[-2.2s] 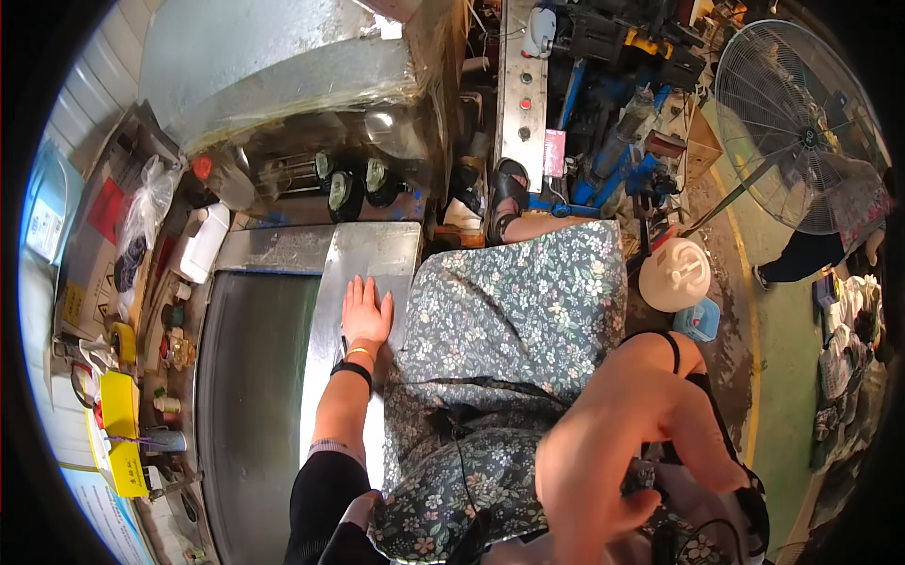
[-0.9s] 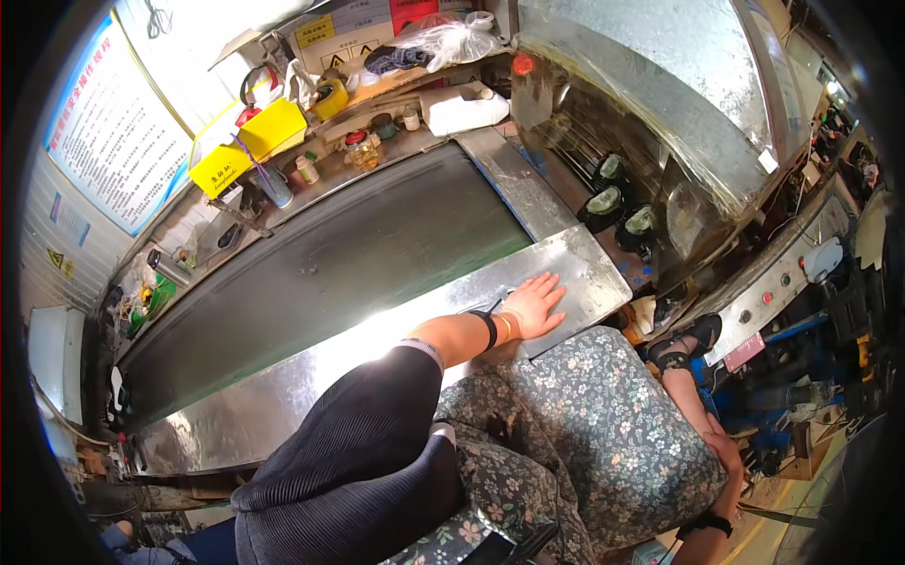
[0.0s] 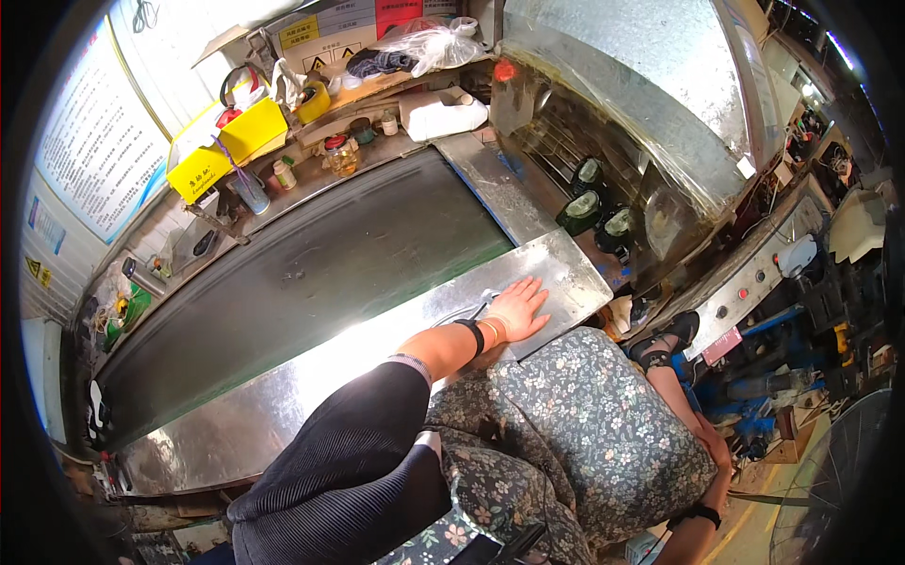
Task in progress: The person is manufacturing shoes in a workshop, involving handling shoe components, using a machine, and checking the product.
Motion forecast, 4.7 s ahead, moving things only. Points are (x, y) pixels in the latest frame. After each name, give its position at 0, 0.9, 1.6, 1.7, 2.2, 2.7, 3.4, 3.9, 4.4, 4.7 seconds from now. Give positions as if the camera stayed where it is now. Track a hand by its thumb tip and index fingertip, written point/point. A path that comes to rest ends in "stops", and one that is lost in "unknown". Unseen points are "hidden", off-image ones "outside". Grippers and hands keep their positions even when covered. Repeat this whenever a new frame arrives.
left hand: (546, 317)/(545, 291) (536, 315)/(536, 288) (537, 316)/(537, 290) (537, 316)/(537, 289) (538, 317)/(537, 290) (547, 316)/(549, 291) (654, 383)/(668, 408) (641, 490)/(588, 492) (681, 563)/(663, 536) outside
right hand: (692, 437)/(692, 423) (686, 425)/(683, 412) (688, 428)/(685, 414) (688, 428)/(686, 415) (687, 429)/(685, 417) (678, 507)/(699, 484) outside/(759, 534) (742, 438)/(731, 420) (717, 349)/(706, 345) (714, 347)/(704, 346)

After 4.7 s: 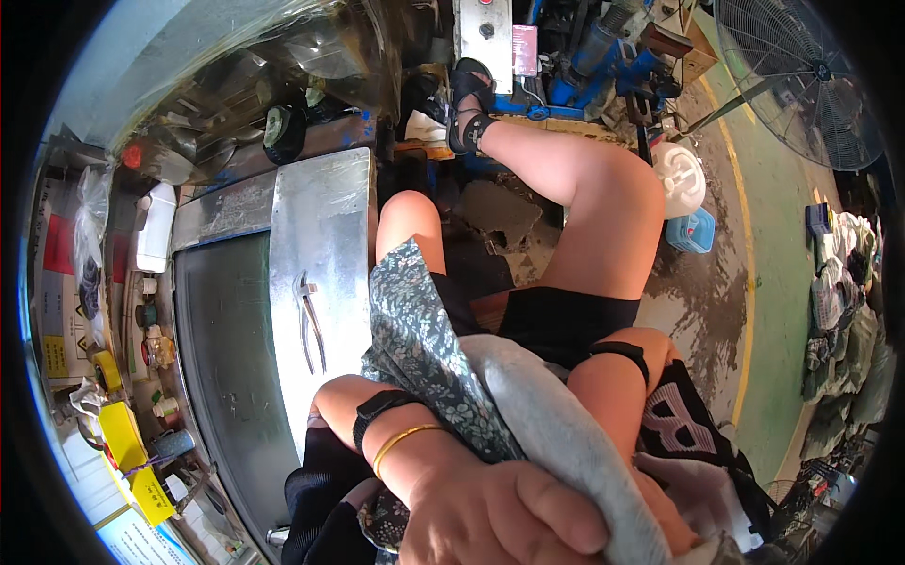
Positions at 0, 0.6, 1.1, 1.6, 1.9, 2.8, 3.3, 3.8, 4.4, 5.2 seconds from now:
left hand: outside outside (539, 526)/(575, 543) (388, 328)/(378, 276) (354, 118)/(347, 59) (411, 236)/(405, 215) (440, 238)/(429, 194) (417, 241)/(392, 202) (432, 233)/(413, 191) (425, 235)/(411, 195)
right hand: (439, 87)/(434, 99) (432, 90)/(438, 105) (542, 147)/(542, 166) (684, 431)/(662, 394) (645, 150)/(654, 119) (578, 197)/(577, 168) (576, 193)/(579, 171) (573, 190)/(590, 162) (548, 161)/(536, 141) (505, 164)/(502, 138)

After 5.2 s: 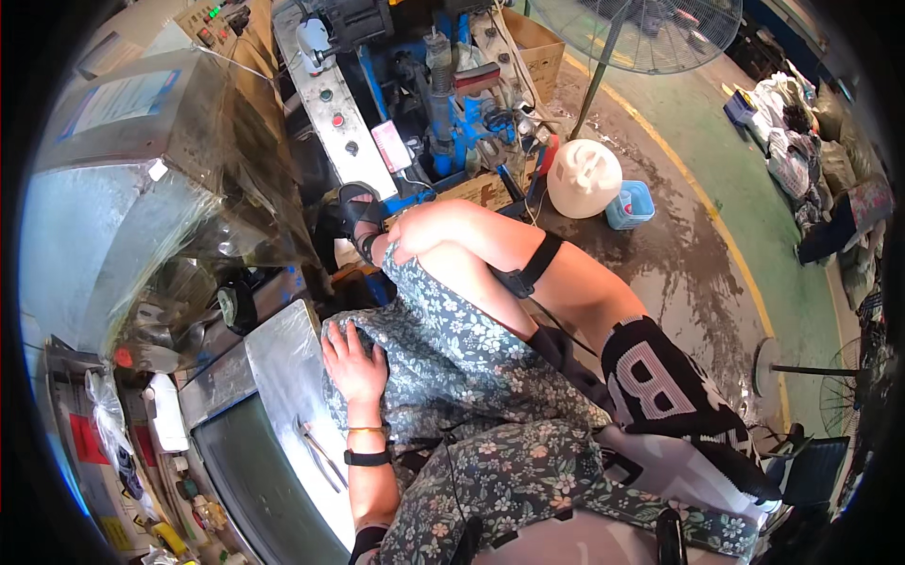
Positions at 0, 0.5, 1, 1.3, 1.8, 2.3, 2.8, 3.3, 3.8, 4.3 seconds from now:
right hand: (399, 268)/(392, 244) (408, 259)/(403, 233) (406, 260)/(401, 235) (405, 256)/(401, 232) (407, 256)/(403, 234) (409, 255)/(404, 232) stops

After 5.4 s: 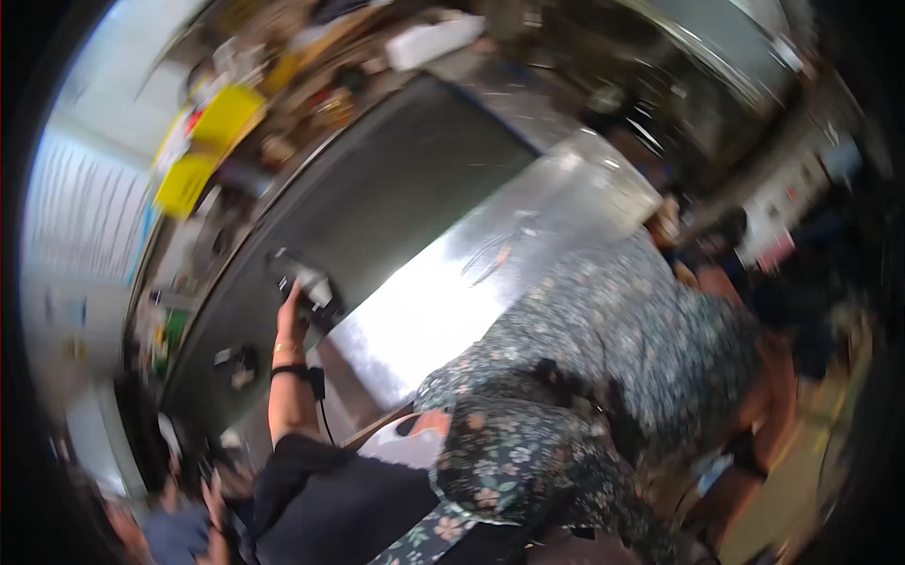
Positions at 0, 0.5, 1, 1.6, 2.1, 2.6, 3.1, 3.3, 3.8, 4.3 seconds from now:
black shoe on a last with white insole: (307, 287) (493, 225) (614, 366) (602, 351) (609, 342) (589, 328) (597, 328) (598, 325) (583, 310) (594, 312)
left hand: (299, 286)/(303, 294) (470, 280)/(467, 237) (660, 261)/(663, 287) (631, 254)/(636, 264) (627, 270)/(629, 247) (617, 275)/(623, 247) (624, 284)/(635, 254) (624, 274)/(635, 247) (604, 255)/(583, 259) (600, 265)/(601, 259)
right hand: (758, 345)/(758, 329) (672, 294)/(692, 244) (618, 335)/(652, 304) (621, 324)/(638, 299) (616, 305)/(639, 271) (630, 307)/(602, 301) (631, 308)/(615, 308) (621, 316)/(637, 307) (606, 296)/(625, 286) (615, 308)/(638, 289)

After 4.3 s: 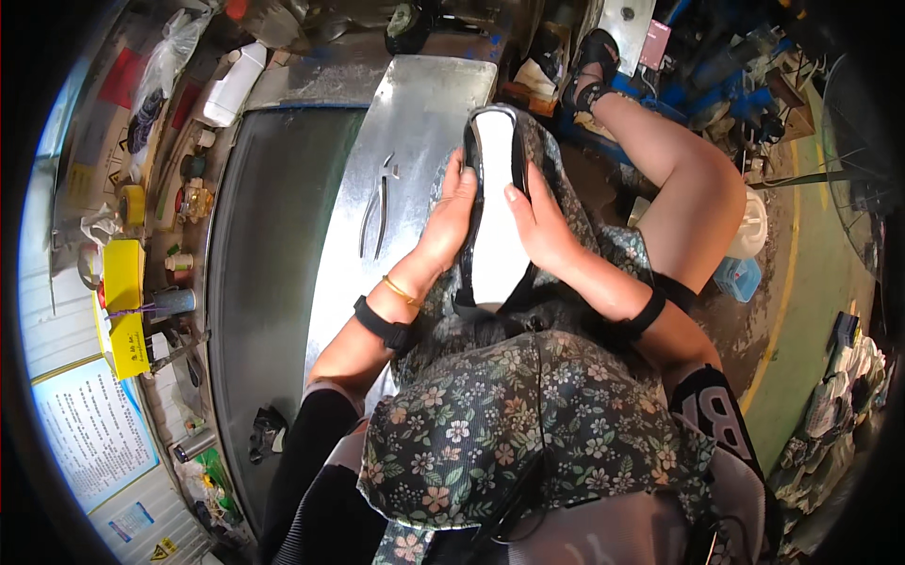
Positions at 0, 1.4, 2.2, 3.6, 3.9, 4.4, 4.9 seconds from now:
black shoe on a last with white insole: (496, 209) (625, 164) (794, 34) (805, 31) (805, 45) (802, 68) (802, 68)
black shoe on a last with white insole: (267, 434) (267, 434) hidden (256, 422) (267, 409) (226, 352) (418, 263)
left hand: (465, 164)/(472, 158) (491, 178)/(488, 161) (509, 221)/(512, 208) (284, 404)/(270, 416) (257, 416)/(277, 418) (265, 354)/(261, 358) (405, 188)/(463, 182)
right hand: (511, 192)/(527, 160) (661, 235)/(664, 165) (792, 77)/(802, 49) (742, 26)/(734, 4) (644, 131)/(642, 121) (649, 136)/(646, 127) (507, 119)/(507, 78)

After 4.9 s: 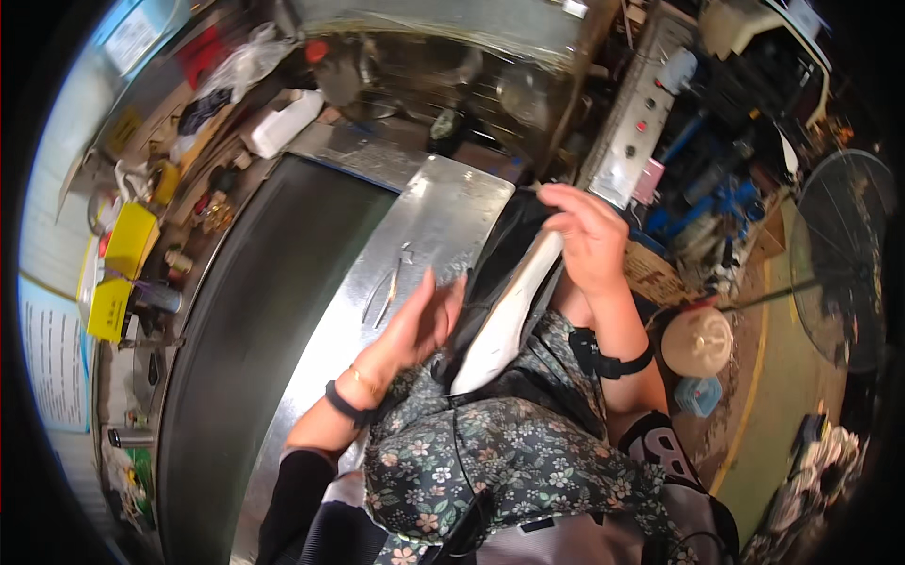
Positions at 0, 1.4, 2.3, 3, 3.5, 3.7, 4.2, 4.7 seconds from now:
black shoe on a last with white insole: (782, 150) (782, 150) (782, 150) (782, 150) (782, 150) (782, 150) (759, 170) (630, 251)
black shoe on a last with white insole: (505, 294) (509, 309) (491, 304) (491, 310) (468, 277) (430, 247) (426, 259) (426, 259)
left hand: (430, 269)/(472, 278) (511, 266)/(509, 245) (471, 291)/(454, 265) (493, 239)/(486, 238) (456, 308)/(450, 268) (436, 325)/(431, 284) (520, 326)/(528, 304) (562, 219)/(577, 220)
right hand: (528, 233)/(535, 203) (516, 288)/(522, 295) (493, 303)/(519, 276) (502, 219)/(501, 217) (582, 185)/(577, 185) (725, 185)/(735, 173) (759, 193)/(785, 180) (657, 314)/(666, 249)

